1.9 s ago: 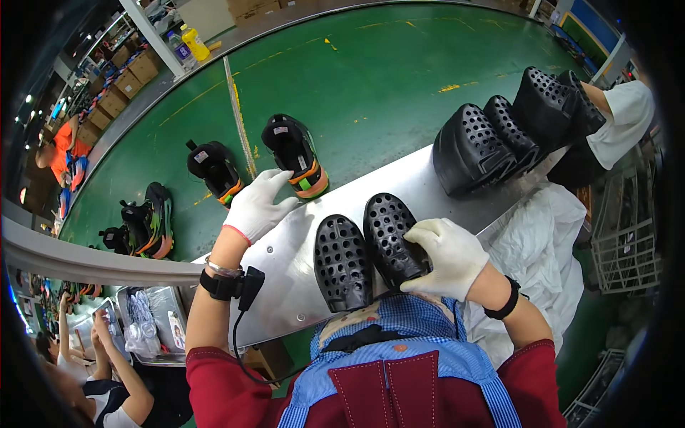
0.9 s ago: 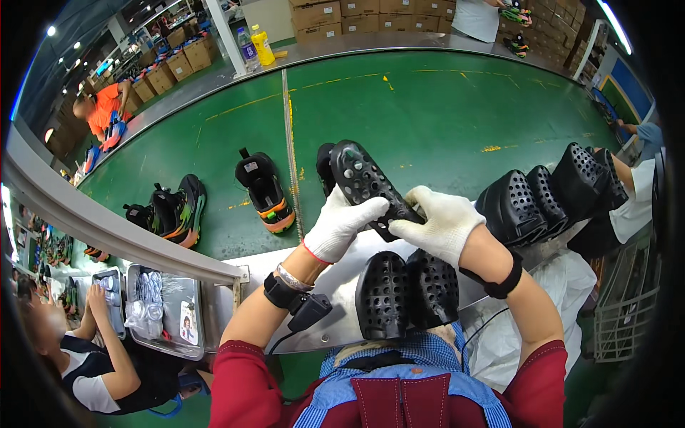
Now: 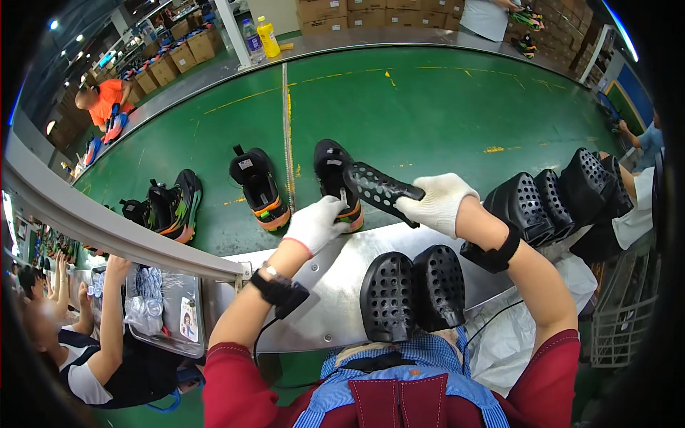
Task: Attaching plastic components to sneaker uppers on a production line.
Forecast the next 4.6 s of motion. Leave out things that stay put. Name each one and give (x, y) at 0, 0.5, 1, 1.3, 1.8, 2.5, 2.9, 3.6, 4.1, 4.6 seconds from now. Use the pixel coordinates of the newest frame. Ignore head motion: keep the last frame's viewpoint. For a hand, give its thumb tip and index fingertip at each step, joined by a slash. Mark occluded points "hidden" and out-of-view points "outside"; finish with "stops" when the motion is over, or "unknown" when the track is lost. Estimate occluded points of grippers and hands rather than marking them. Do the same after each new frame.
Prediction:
black sneaker with orange and green sole: (337, 183) (374, 171) (373, 169) (370, 166) (362, 166) (359, 168) (364, 175) (365, 178) (353, 184) (367, 178)
left hand: (353, 222)/(348, 207) (395, 216)/(384, 213) (396, 214)/(385, 211) (399, 218)/(385, 215) (393, 221)/(386, 217) (390, 228)/(380, 228) (394, 218)/(378, 218) (383, 219)/(367, 217) (348, 188)/(330, 184) (352, 203)/(339, 162)
right hand: (404, 201)/(420, 210) (402, 179)/(418, 185) (388, 168)/(399, 176) (374, 186)/(384, 187) (381, 192)/(378, 190) (370, 183)/(363, 176) (390, 189)/(394, 187) (479, 269)/(481, 273) (478, 268)/(479, 271) unknown

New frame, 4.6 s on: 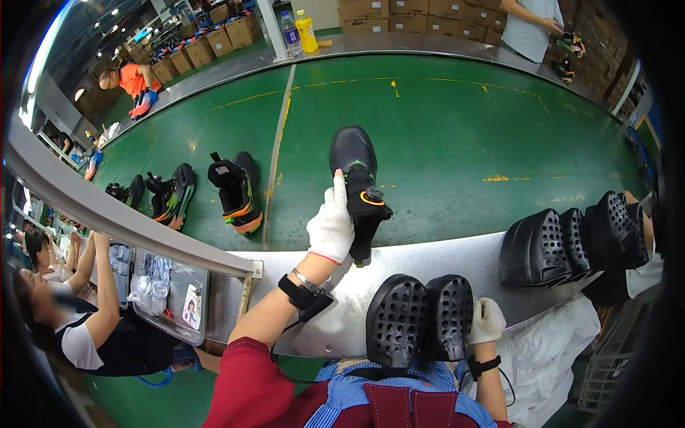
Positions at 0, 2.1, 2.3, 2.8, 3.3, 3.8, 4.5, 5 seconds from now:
black sneaker with orange and green sole: (358, 193) (301, 235) stops
left hand: (345, 215)/(332, 171) (302, 324)/(303, 307) stops

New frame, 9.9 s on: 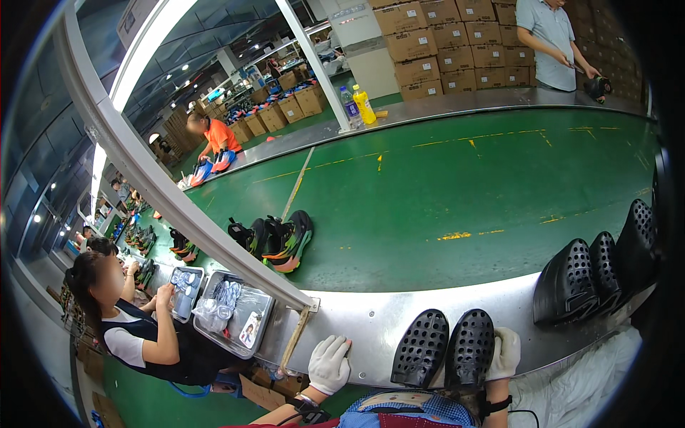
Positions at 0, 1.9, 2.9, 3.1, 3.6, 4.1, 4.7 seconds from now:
right hand: (498, 339)/(496, 333) (501, 338)/(499, 333) (494, 339)/(501, 325) (494, 339)/(501, 325) (502, 339)/(509, 326) stops

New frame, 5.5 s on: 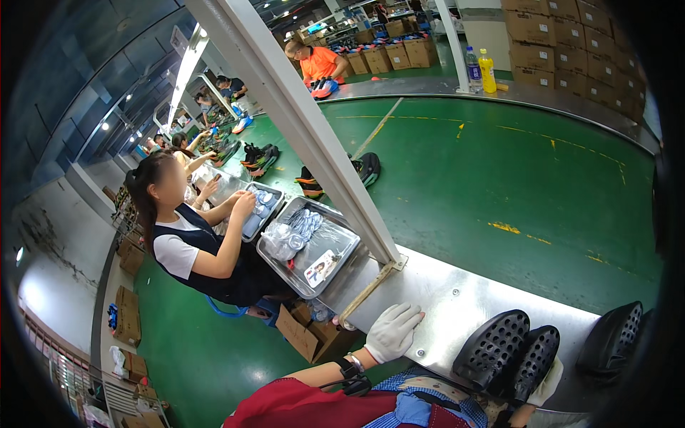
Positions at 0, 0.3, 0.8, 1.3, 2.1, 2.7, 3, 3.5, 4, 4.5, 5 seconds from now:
left hand: (410, 328)/(422, 313) (410, 329)/(422, 313) (410, 329)/(423, 313) (410, 329)/(423, 313) (410, 329)/(423, 313) (411, 328)/(423, 314) (410, 329)/(423, 314) (410, 328)/(422, 314) (456, 292)/(467, 281) (507, 275)/(520, 272) (514, 296)/(526, 295)

